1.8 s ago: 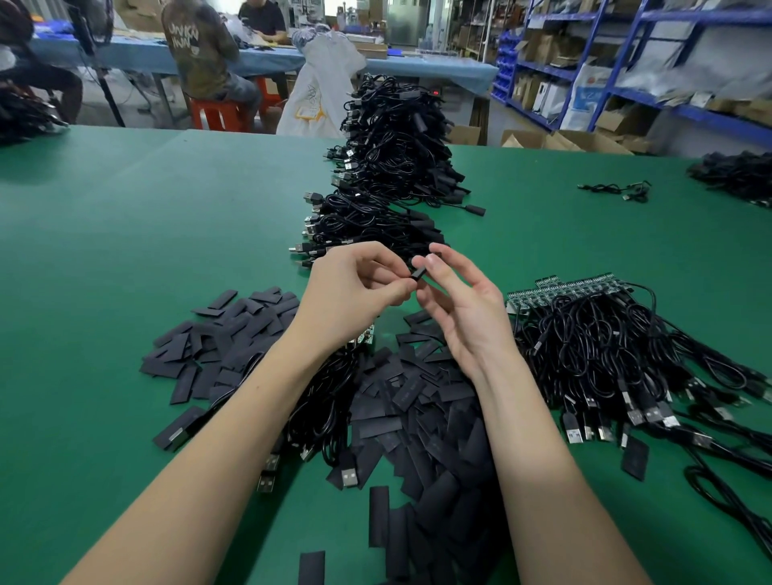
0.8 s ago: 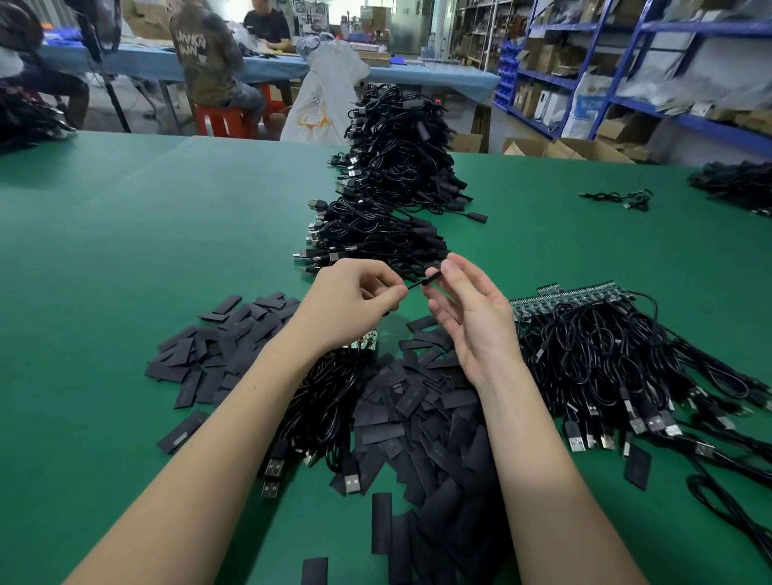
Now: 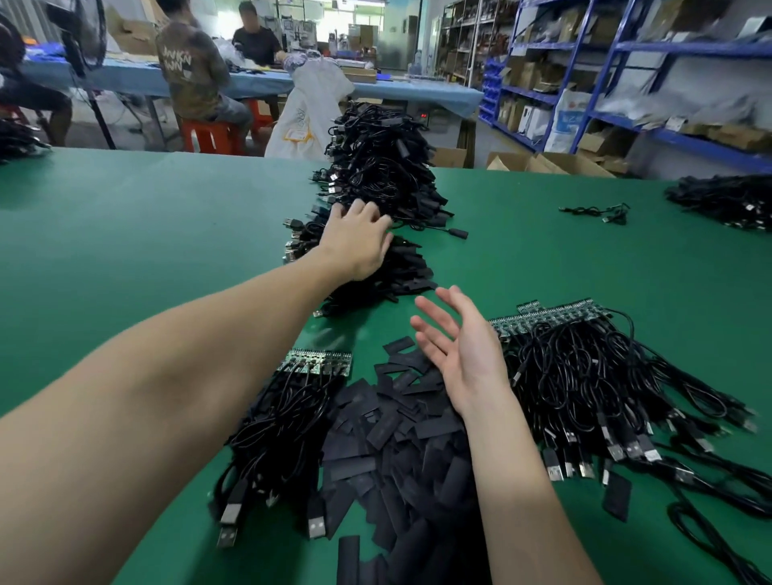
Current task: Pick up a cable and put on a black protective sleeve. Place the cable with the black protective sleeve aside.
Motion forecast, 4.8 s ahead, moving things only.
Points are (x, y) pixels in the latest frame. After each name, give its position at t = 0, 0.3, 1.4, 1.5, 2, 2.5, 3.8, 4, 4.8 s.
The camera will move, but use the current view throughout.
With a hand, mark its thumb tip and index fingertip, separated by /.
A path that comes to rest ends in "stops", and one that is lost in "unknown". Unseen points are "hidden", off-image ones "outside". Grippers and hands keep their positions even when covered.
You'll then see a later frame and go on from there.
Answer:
black USB cable: hidden hidden (324, 426) (321, 424) (319, 422) (326, 405) (317, 391) stops
black protective sleeve: hidden hidden hidden hidden hidden hidden hidden (392, 384) (403, 334)
bunch of black cables joined by a circuit board strip: (283, 428) (283, 428) (290, 437) (287, 439) (289, 449) stops
left hand: (388, 233)/(382, 225) (385, 247)/(378, 228) (350, 292)/(332, 336) (348, 276)/(332, 327) (352, 265)/(344, 333) (354, 282)/(347, 310) (365, 341)/(366, 330) (365, 343)/(366, 333) (371, 349)/(376, 338)
right hand: (448, 288)/(432, 291) (440, 290)/(424, 293) (340, 341)/(351, 333) (334, 337)/(347, 333) (340, 335)/(348, 334) (369, 321)/(373, 322) (397, 399)/(386, 383) (392, 390)/(387, 381) (405, 341)/(401, 330)

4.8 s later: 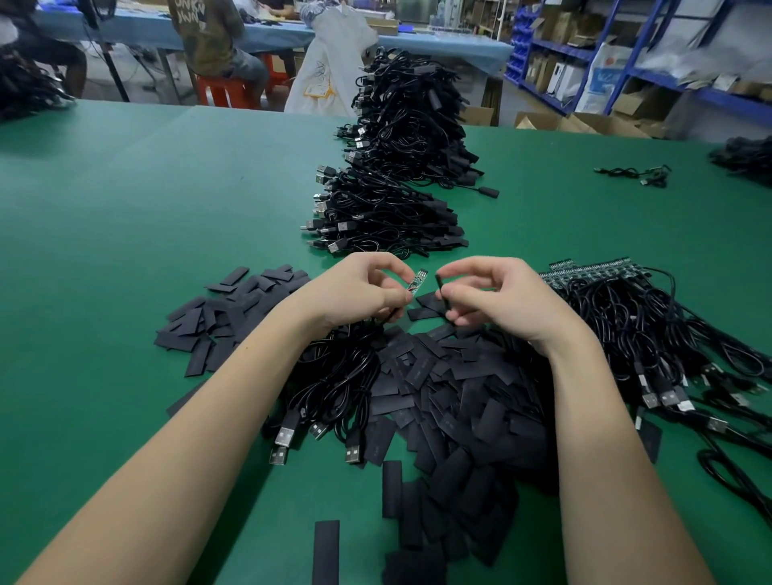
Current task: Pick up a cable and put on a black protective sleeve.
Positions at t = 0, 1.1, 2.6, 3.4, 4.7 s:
black USB cable: (356, 338) (358, 338) (363, 322) stops
black protective sleeve: (439, 283) (455, 259) (436, 259) (437, 255) (422, 261)
left hand: (407, 298)/(412, 287) (417, 305)/(429, 290) (419, 283)/(409, 279) (418, 278)/(411, 282) (410, 281)/(400, 279)
right hand: (442, 291)/(438, 279) (455, 260)/(451, 247) (434, 263)/(431, 257) (432, 257)/(432, 255) (419, 256)/(424, 242)

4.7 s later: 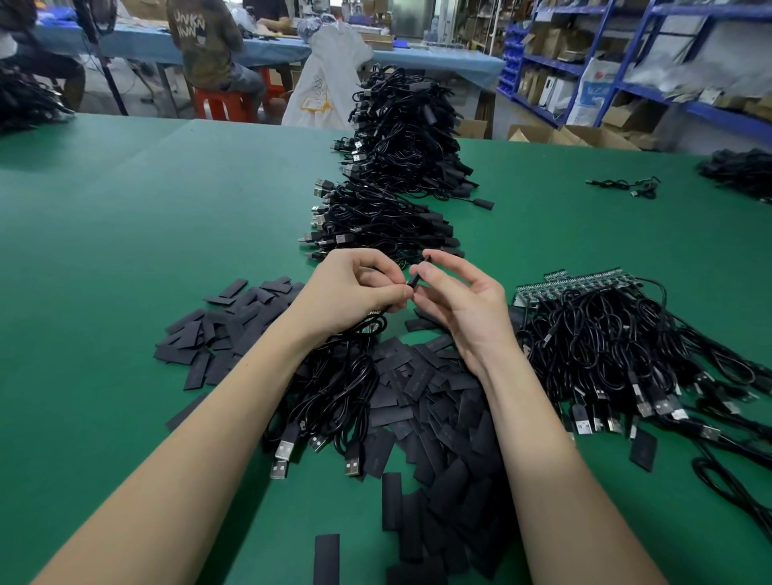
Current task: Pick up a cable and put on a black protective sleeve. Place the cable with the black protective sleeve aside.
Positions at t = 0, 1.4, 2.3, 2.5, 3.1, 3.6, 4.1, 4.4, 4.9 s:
black USB cable: (362, 329) (382, 262) (401, 231) hidden hidden hidden hidden hidden hidden
black USB cable: hidden hidden hidden hidden (364, 390) (368, 381) (375, 386) (388, 365) (387, 357)
left hand: (407, 293)/(398, 290) (394, 265)/(389, 276) (406, 246)/(410, 228) (398, 248)/(403, 235) (389, 264)/(367, 303) (395, 246)/(378, 301) (377, 228)/(376, 289) (421, 288)/(412, 292) (403, 291)/(397, 290)
right hand: (416, 268)/(421, 254) (468, 252)/(472, 249) (457, 260)/(451, 259) (452, 263)/(445, 262) (374, 300)/(380, 302) (381, 311)/(388, 306) (382, 304)/(390, 297) (423, 279)/(422, 280) (406, 351)/(424, 342)

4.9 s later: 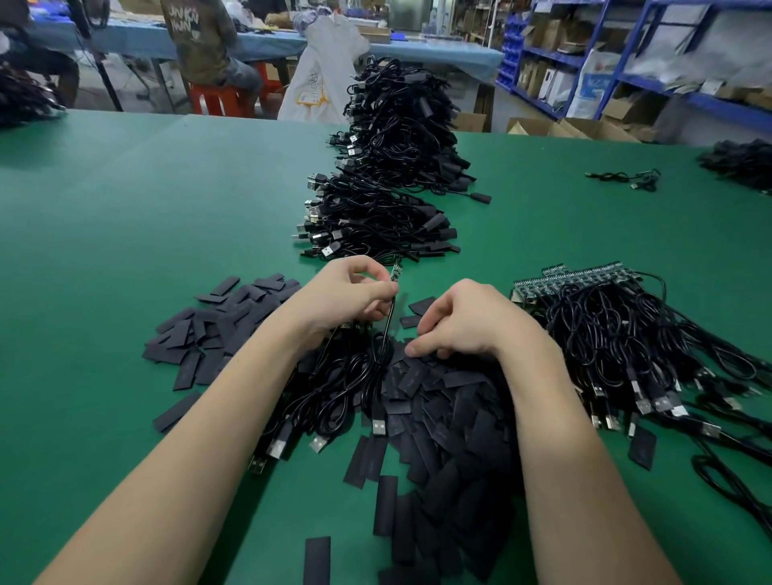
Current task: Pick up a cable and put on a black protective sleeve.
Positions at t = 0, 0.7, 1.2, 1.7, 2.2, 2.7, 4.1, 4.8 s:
black protective sleeve: hidden hidden hidden hidden hidden hidden (421, 322) (443, 277)
left hand: (397, 288)/(391, 287) (404, 288)/(400, 282) (405, 287)/(402, 282) (403, 287)/(401, 284) (402, 288)/(400, 283) (402, 289)/(400, 284) (402, 288)/(400, 282) (407, 291)/(408, 288)
right hand: (401, 350)/(419, 340) (416, 327)/(416, 310) (422, 324)/(422, 304) (420, 344)/(425, 333) (425, 344)/(425, 339) (417, 363)/(408, 342) (416, 338)/(417, 320) (432, 295)/(439, 282)

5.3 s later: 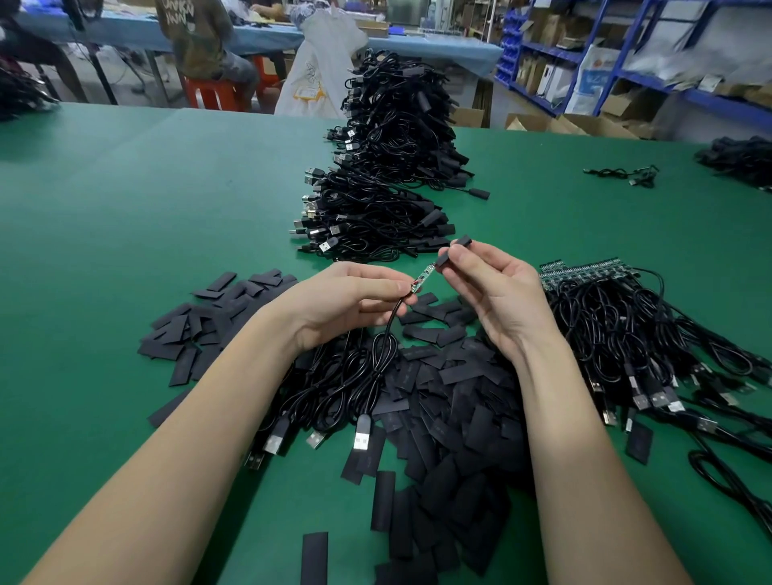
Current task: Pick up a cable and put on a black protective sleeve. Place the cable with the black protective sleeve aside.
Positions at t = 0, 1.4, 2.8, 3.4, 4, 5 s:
black USB cable: (381, 356) (385, 336) (391, 326) (404, 203) (413, 209) hidden
black protective sleeve: (452, 251) (432, 261) (432, 255) (460, 184) hidden hidden
left hand: (411, 293)/(419, 291) (416, 284)/(413, 282) (422, 288)/(409, 276) (409, 202)/(419, 200) (413, 220)/(405, 218) (373, 231)/(341, 290)
right hand: (455, 254)/(453, 247) (430, 262)/(427, 262) (430, 253)/(438, 239) (494, 238)/(486, 239) (449, 254)/(441, 256) (367, 299)/(374, 290)

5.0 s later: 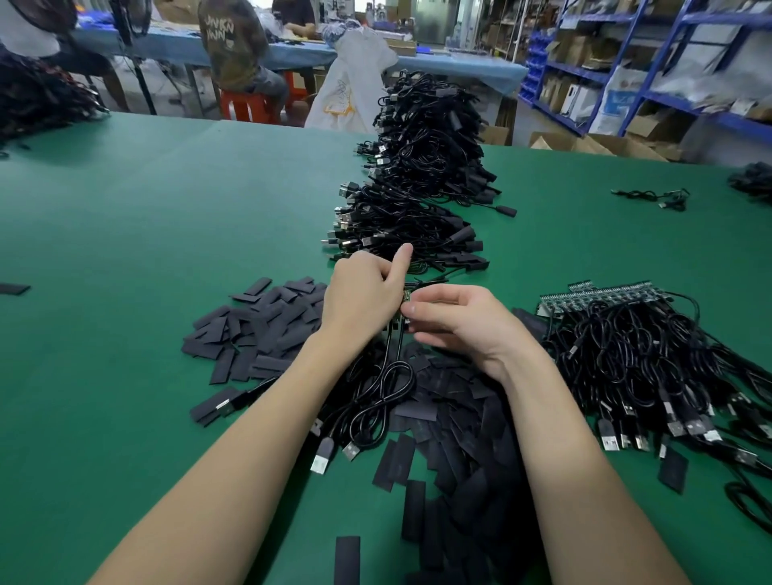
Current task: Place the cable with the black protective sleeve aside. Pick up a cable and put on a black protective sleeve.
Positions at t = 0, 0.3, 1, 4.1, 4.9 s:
black USB cable: (388, 390) (388, 389) (389, 395) (408, 373) (394, 364)
bunch of black cables joined by a circuit board strip: (352, 392) (352, 394) (356, 407) (349, 409) (349, 409)
left hand: (408, 244)/(375, 299) (405, 241)/(381, 301) (398, 235)/(392, 300) (423, 293)/(428, 282) (415, 297)/(415, 284)
right hand: (400, 310)/(406, 301) (400, 311)/(401, 306) (408, 322)/(414, 315) (349, 231)/(354, 230) (456, 304)/(460, 290)

